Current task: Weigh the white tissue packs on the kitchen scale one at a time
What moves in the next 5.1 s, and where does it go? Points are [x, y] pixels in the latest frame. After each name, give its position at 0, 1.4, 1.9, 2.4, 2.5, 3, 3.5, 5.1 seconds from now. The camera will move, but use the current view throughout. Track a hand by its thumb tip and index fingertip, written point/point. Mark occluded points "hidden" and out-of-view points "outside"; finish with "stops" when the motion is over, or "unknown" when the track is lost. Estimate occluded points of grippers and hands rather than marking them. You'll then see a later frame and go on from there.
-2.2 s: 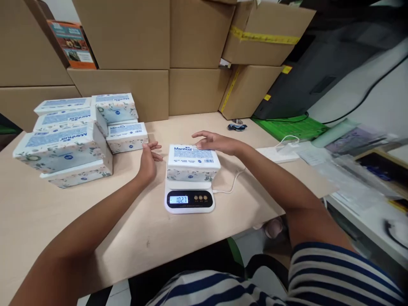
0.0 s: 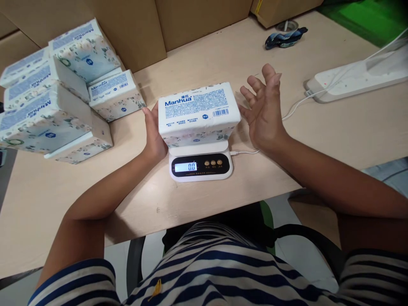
white Manhua tissue pack: [198, 115] [198, 130] [119, 54] [104, 81] [102, 80] [98, 84] [94, 84] [88, 79]
left hand: [138, 99]/[176, 94] [136, 111]/[158, 103] unknown
right hand: [243, 90]/[243, 65] [206, 148]/[219, 103] [134, 82]/[136, 29] [117, 90]/[109, 53] [116, 89]/[107, 53] [113, 89]/[102, 56] [108, 89]/[99, 57] [118, 95]/[107, 43]

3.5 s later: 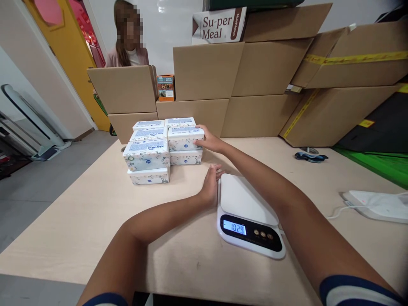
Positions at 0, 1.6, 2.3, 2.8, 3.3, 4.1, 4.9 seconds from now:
right hand: [194, 144]/[194, 128] [197, 148]/[203, 124] [267, 190]/[269, 173] [277, 183]/[262, 170] [276, 197]/[262, 177] [253, 203]/[248, 184] [252, 221]/[247, 185]

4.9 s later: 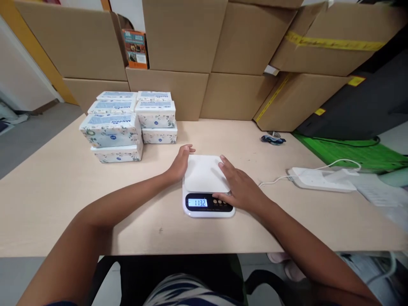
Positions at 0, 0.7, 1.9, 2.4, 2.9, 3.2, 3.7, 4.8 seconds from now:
white Manhua tissue pack: [112, 130] [112, 130] [120, 134] [121, 139] [120, 135] [155, 143] [200, 164] [208, 165]
left hand: [186, 145]/[191, 146] [198, 153]/[201, 152] [137, 143]/[126, 119] [140, 149]/[127, 117] [141, 130]/[121, 87] [168, 155]/[166, 101] [227, 172]/[218, 144] [217, 153]/[209, 151]
right hand: [211, 194]/[211, 164] [214, 193]/[211, 172] [218, 188]/[213, 172] [217, 189]/[214, 173] [207, 194]/[211, 168] [204, 195]/[214, 158] [208, 193]/[221, 153] [218, 178]/[223, 152]

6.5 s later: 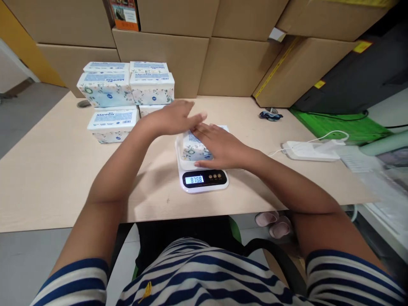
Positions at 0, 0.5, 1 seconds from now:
white Manhua tissue pack: [204, 143] [203, 145] [204, 130]
left hand: [204, 117]/[193, 107] [200, 129]/[191, 132] [198, 118]/[187, 115]
right hand: [194, 166]/[186, 133] [197, 155]/[195, 143] [207, 146]/[196, 109]

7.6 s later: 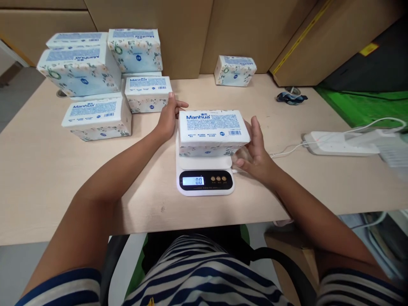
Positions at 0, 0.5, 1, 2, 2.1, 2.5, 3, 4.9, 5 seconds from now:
white Manhua tissue pack: [212, 133] [212, 133] [212, 133] [212, 133] [212, 133] [212, 133] [212, 133] [241, 47] [242, 46]
right hand: [233, 170]/[255, 117] [228, 172]/[253, 118] [234, 170]/[263, 115] [204, 207]/[198, 177] [205, 208]/[200, 178] [207, 211]/[204, 206] [230, 189]/[229, 180] [240, 43]/[282, 15] [240, 42]/[279, 16]

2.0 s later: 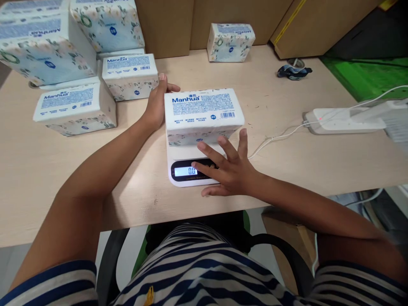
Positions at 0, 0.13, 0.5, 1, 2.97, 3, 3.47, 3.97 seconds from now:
white Manhua tissue pack: [203, 116] [203, 116] [203, 116] [203, 116] [233, 9] [235, 8] [227, 23] [234, 16]
left hand: [160, 61]/[175, 93] [160, 63]/[175, 93] [162, 64]/[174, 92] [178, 82]/[173, 93] [163, 87]/[156, 80] [163, 88]/[157, 80] [168, 90]/[164, 83] [172, 97]/[173, 93]
right hand: [197, 196]/[188, 167] [199, 197]/[190, 168] [200, 201]/[197, 196] [222, 177]/[221, 168] [232, 4]/outside [232, 3]/outside [233, 30]/[233, 6] [167, 32]/[160, 20]

